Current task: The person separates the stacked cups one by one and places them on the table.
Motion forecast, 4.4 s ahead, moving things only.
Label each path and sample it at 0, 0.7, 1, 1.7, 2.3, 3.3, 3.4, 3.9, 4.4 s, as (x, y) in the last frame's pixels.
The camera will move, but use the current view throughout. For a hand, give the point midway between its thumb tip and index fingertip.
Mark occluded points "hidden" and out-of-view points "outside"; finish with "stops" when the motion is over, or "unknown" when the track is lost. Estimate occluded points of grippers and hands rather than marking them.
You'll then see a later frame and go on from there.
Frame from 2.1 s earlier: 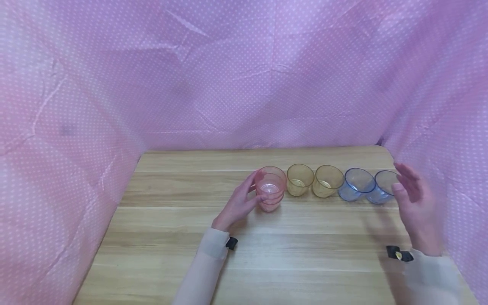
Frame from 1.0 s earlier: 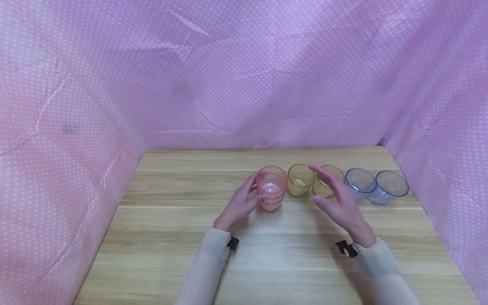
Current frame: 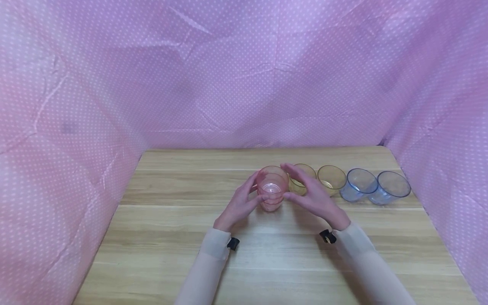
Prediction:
pink translucent plastic cup: (272, 183) (272, 183) (272, 183) (273, 183) (273, 183) (274, 183) (274, 183) (277, 180) (284, 174)
right hand: (282, 181) (277, 182) (277, 182) (274, 182) (271, 183) (272, 183) (272, 184) (276, 181) (283, 176)

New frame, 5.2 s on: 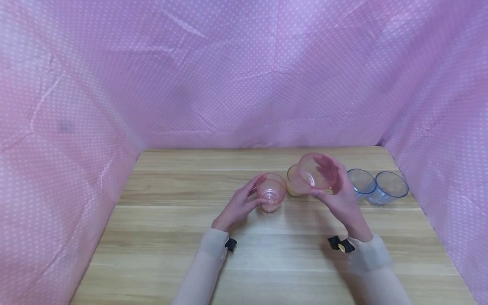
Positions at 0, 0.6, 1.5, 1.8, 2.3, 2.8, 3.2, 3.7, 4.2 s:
pink translucent plastic cup: (315, 174) (332, 181) (370, 190) (381, 194) (391, 199) (396, 203) (399, 210) (402, 215) (405, 220)
right hand: (314, 174) (335, 179) (376, 190) (387, 193) (400, 197) (403, 201) (406, 207) (413, 214) (413, 218)

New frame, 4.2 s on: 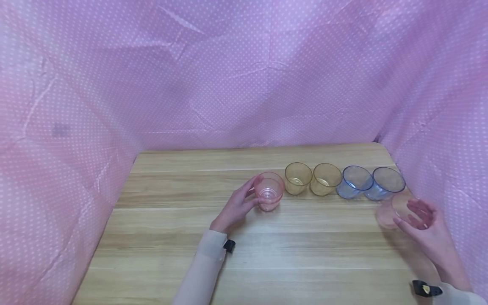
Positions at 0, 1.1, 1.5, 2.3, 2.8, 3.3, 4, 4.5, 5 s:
right hand: (410, 211) (420, 207) (430, 199) (393, 187) (343, 190) (310, 191) (285, 188) (275, 189) (274, 188)

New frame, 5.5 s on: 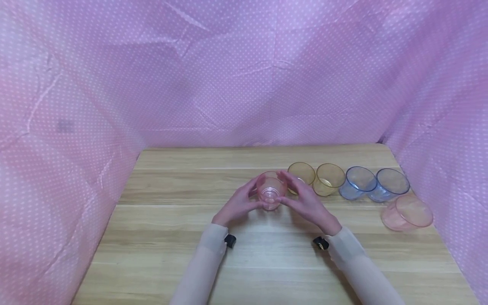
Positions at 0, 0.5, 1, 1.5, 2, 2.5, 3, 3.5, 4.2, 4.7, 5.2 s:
pink translucent plastic cup: (271, 188) (271, 189) (271, 188) (272, 188) (271, 188) (272, 188) (272, 188) (272, 187) (274, 186) (275, 184) (279, 181)

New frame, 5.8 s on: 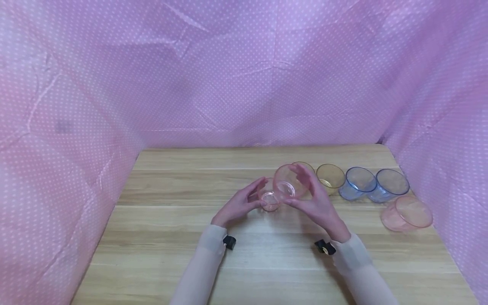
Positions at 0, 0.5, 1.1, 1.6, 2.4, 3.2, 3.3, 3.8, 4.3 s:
pink translucent plastic cup: (291, 183) (303, 184) (317, 186) (332, 187) (355, 193) (372, 199) (374, 200) (378, 202) (375, 206)
right hand: (289, 184) (302, 186) (318, 188) (333, 188) (358, 193) (376, 199) (378, 200) (383, 202) (377, 206)

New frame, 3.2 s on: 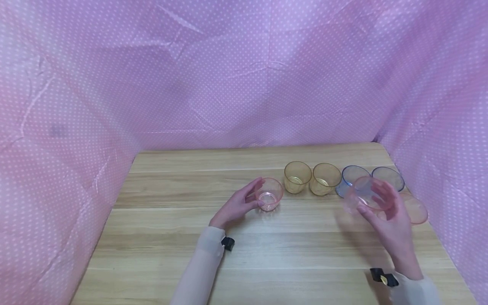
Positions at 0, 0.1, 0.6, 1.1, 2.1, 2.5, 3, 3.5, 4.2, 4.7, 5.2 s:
pink translucent plastic cup: (368, 197) (369, 197) (373, 200) (371, 203) (362, 210) stops
right hand: (371, 197) (373, 197) (379, 200) (372, 204) (365, 210) (366, 211) (368, 210) (371, 208) (376, 203) (364, 199) (332, 198)

